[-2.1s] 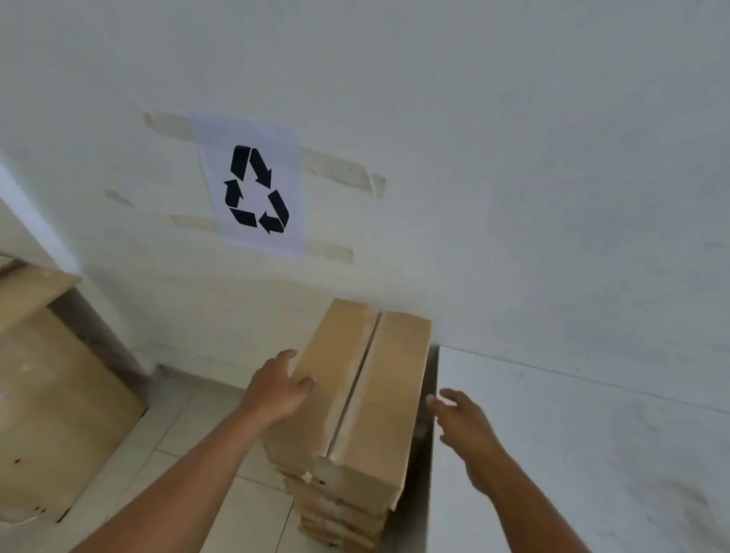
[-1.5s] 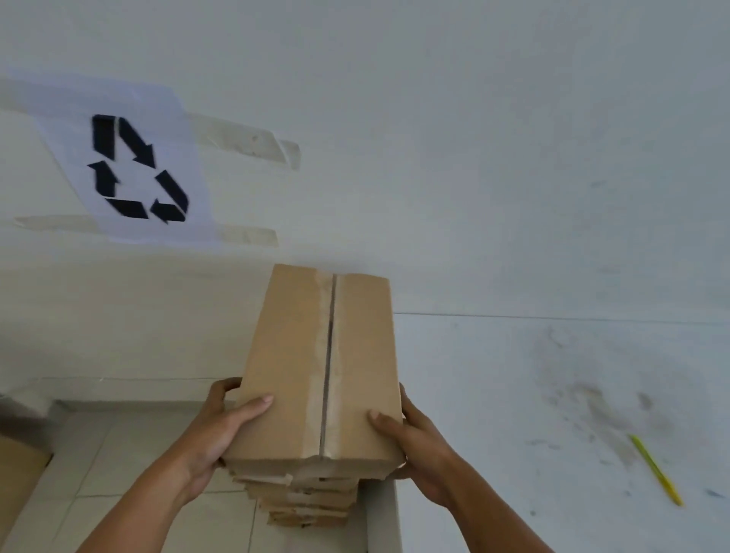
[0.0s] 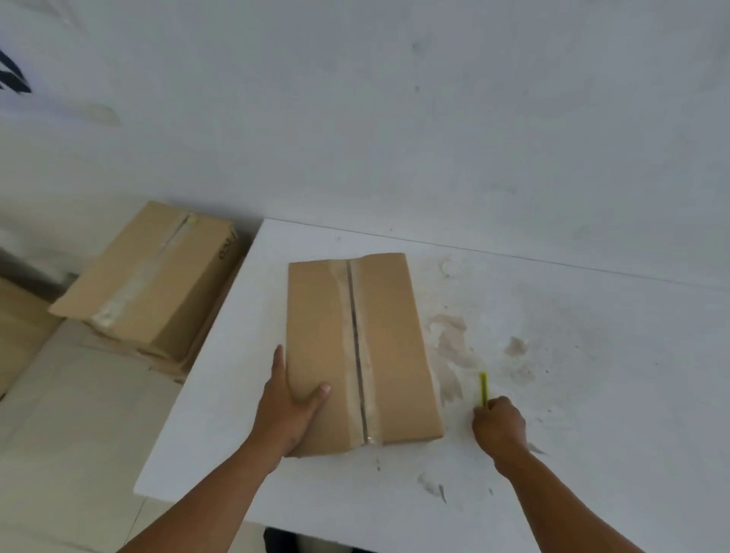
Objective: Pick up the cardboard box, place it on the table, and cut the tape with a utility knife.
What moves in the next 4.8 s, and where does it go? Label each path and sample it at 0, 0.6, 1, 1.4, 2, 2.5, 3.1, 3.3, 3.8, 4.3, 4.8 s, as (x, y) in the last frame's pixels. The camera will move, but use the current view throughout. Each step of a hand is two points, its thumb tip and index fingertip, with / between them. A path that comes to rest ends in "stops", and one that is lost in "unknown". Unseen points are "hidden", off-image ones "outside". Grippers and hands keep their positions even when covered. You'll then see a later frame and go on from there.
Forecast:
plain cardboard box with clear tape: (358, 351) (350, 352) (351, 353) (347, 349) (350, 355) (345, 347) (357, 359) (357, 362) (357, 360) (355, 363) (344, 363)
yellow utility knife: (484, 391) (366, 324) (343, 287) (331, 264) (334, 300) (346, 373) (362, 458) (363, 460) (365, 471) (359, 481) (371, 477)
left hand: (330, 381)/(284, 343) (319, 342)/(327, 316) (330, 291)/(340, 263) (333, 293)/(339, 264) (334, 295)/(340, 266) (303, 443)/(369, 356) (309, 456)/(371, 412) (308, 457)/(366, 422) (304, 454)/(362, 420) (324, 469)/(360, 419) (368, 414)/(434, 405)
right hand: (480, 410)/(486, 416) (381, 349)/(364, 358) (361, 310)/(359, 316) (350, 303)/(359, 268) (354, 339)/(361, 310) (365, 424)/(371, 376) (385, 508)/(387, 439) (384, 508)/(388, 440) (376, 519)/(386, 457) (372, 506)/(378, 455) (400, 525)/(397, 453)

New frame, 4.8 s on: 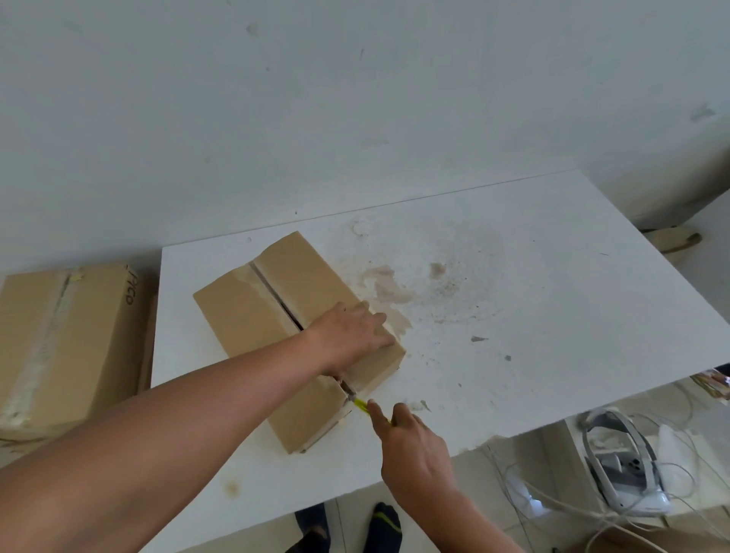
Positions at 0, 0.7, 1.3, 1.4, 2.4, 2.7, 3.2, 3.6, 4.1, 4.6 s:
plain cardboard box with clear tape: (300, 336) (300, 335) (298, 329) (292, 325) (293, 316) (308, 320) stops
yellow utility knife: (360, 405) (390, 380) (358, 374) (361, 361) (340, 271) (355, 305) (356, 292) (361, 329) (369, 370) (374, 378)
left hand: (339, 368)/(389, 334) (333, 363)/(391, 339) (309, 343)/(300, 295) (293, 333)/(282, 291) (285, 313)/(244, 281) (314, 322)/(250, 310) (319, 398)/(324, 309) (318, 401)/(323, 315) (319, 399)/(323, 316) (340, 402)/(358, 355)
right hand: (400, 434)/(375, 384) (438, 419)/(402, 381) (324, 385)/(372, 372) (327, 373)/(372, 354) (330, 288)/(344, 265) (353, 326)/(354, 295) (362, 311)/(363, 283) (377, 343)/(364, 323) (397, 389)/(380, 364) (405, 414)/(388, 364)

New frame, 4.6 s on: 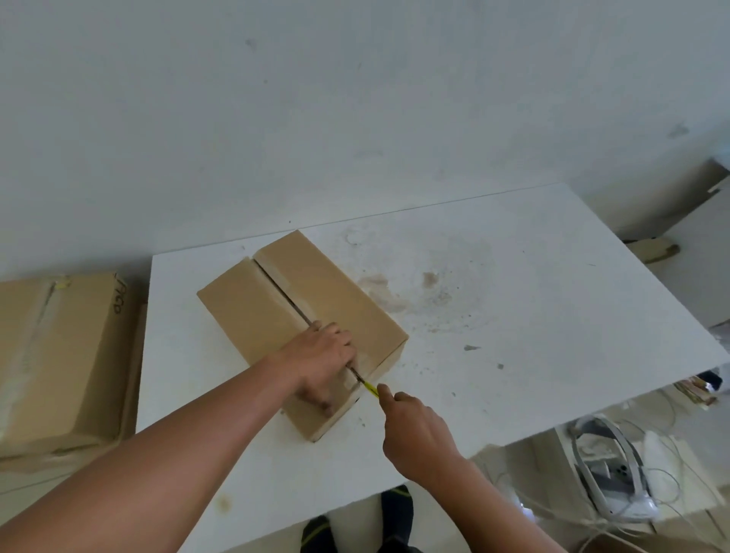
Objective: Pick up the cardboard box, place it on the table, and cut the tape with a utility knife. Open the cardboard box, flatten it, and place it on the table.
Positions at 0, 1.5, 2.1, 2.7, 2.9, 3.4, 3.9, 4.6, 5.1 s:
plain cardboard box with clear tape: (306, 326) (305, 329) (309, 325) (304, 327) (307, 315) (292, 294) (261, 307) (258, 306) (250, 306)
yellow utility knife: (370, 388) (379, 391) (408, 362) (396, 329) (412, 312) (359, 320) (410, 310) (415, 377) (415, 377)
left hand: (336, 412)/(353, 365) (343, 358)/(394, 325) (353, 373)/(387, 333) (321, 351)/(288, 292) (275, 370)/(223, 311) (329, 378)/(272, 302) (293, 377)/(269, 389) (290, 376)/(277, 370) (181, 396)/(149, 363)
right hand: (402, 424)/(383, 374) (405, 402)/(389, 379) (428, 378)/(415, 355) (387, 343)/(391, 331) (394, 314)/(415, 333) (318, 336)/(333, 341) (414, 330)/(411, 330) (350, 291)/(351, 314) (344, 284)/(367, 270)

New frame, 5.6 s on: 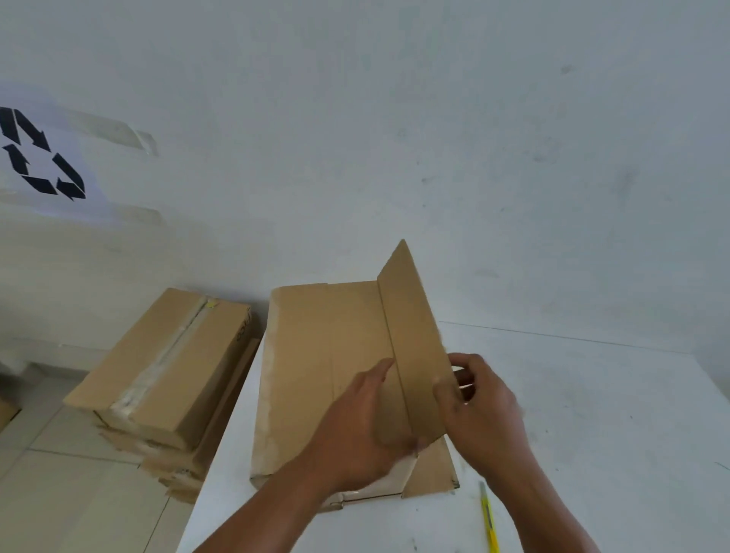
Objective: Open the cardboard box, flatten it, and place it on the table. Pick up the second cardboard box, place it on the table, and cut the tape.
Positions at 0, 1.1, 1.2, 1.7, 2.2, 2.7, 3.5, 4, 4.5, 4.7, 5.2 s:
plain cardboard box with clear tape: (354, 382) (374, 378) (374, 380) (354, 444) (355, 438) (490, 444) (559, 455) (556, 454) (570, 457) stops
left hand: (434, 439)/(393, 350) (430, 400)/(421, 358) (425, 395)/(420, 358) (341, 429)/(344, 404) (311, 401)/(287, 398) (425, 400)/(419, 404) (521, 439)/(505, 392) (537, 448)/(519, 406) (412, 408)/(402, 391) (302, 396)/(298, 383) (108, 370)/(85, 358)
right hand: (439, 376)/(440, 357) (469, 342)/(434, 359) (459, 352)/(436, 366) (418, 415)/(423, 415) (417, 423)/(424, 423) (564, 429)/(574, 421) (614, 443)/(631, 418) (568, 437)/(574, 408) (489, 406)/(487, 393) (381, 395)/(381, 387) (204, 372)/(221, 374)

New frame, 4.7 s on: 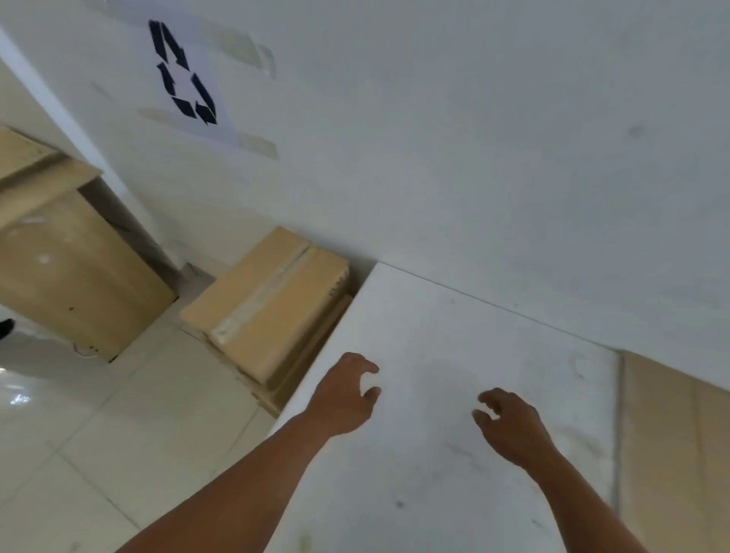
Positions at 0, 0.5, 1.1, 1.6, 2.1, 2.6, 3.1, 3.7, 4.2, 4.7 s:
yellow utility knife: outside outside outside outside outside outside (579, 493) (436, 374) (437, 400) (450, 490)
cardboard box with wrinkled tape and a yellow spot: (268, 302) (268, 302) (267, 294) (349, 313) (443, 433) (440, 455) (447, 459) (452, 479) (446, 474) (444, 467)
left hand: (377, 387)/(377, 368) (213, 297)/(200, 280) (206, 290)/(207, 289) (269, 304)/(293, 306) (409, 485)/(386, 436) (406, 519)/(386, 483) (403, 436)/(397, 388) (420, 356)/(436, 332) (409, 366)/(433, 333) (427, 504)/(472, 404)
right hand: (473, 417)/(476, 404) (289, 324)/(306, 328) (254, 315)/(279, 315) (365, 351)/(378, 344) (526, 509)/(511, 510) outside (579, 523)/(579, 502) (442, 422)/(442, 371) (445, 440)/(442, 397) (470, 547)/(456, 503)

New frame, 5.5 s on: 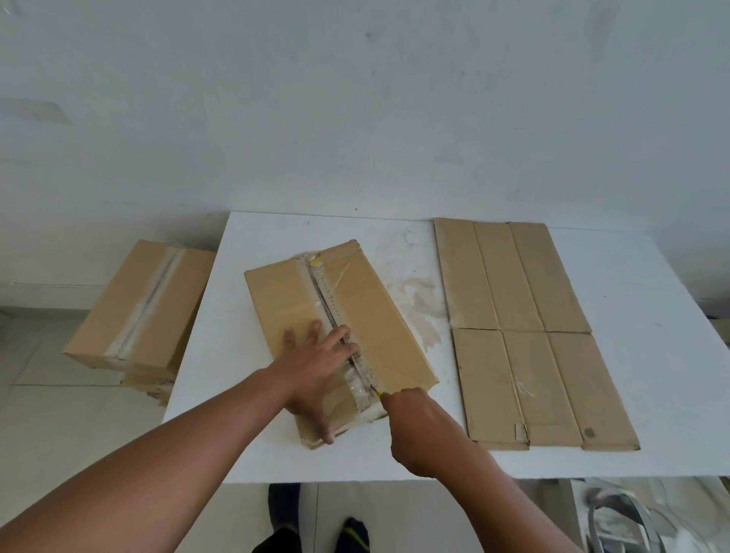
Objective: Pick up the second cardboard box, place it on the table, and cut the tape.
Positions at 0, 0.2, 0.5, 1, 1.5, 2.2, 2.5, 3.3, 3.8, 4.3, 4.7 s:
yellow utility knife: (379, 395) (381, 393) (361, 365) (355, 365) (364, 382) (376, 396) (378, 398) (373, 419) (369, 427) (368, 427) (372, 409)
left hand: (334, 443)/(357, 345) (331, 438)/(353, 350) (329, 434)/(339, 342) (329, 432)/(349, 337) (329, 430)/(349, 342) (329, 435)/(359, 354) (333, 435)/(369, 370) (331, 437)/(358, 374) (329, 436)/(357, 373) (367, 398)/(369, 382) (393, 367)/(347, 375)
right hand: (408, 424)/(389, 414) (408, 426)/(386, 404) (381, 400)/(365, 371) (368, 405)/(359, 370) (382, 404)/(376, 403) (402, 426)/(382, 405) (401, 438)/(381, 392) (391, 442)/(376, 411) (373, 447)/(370, 415) (377, 456)/(372, 421) (393, 452)/(382, 399)

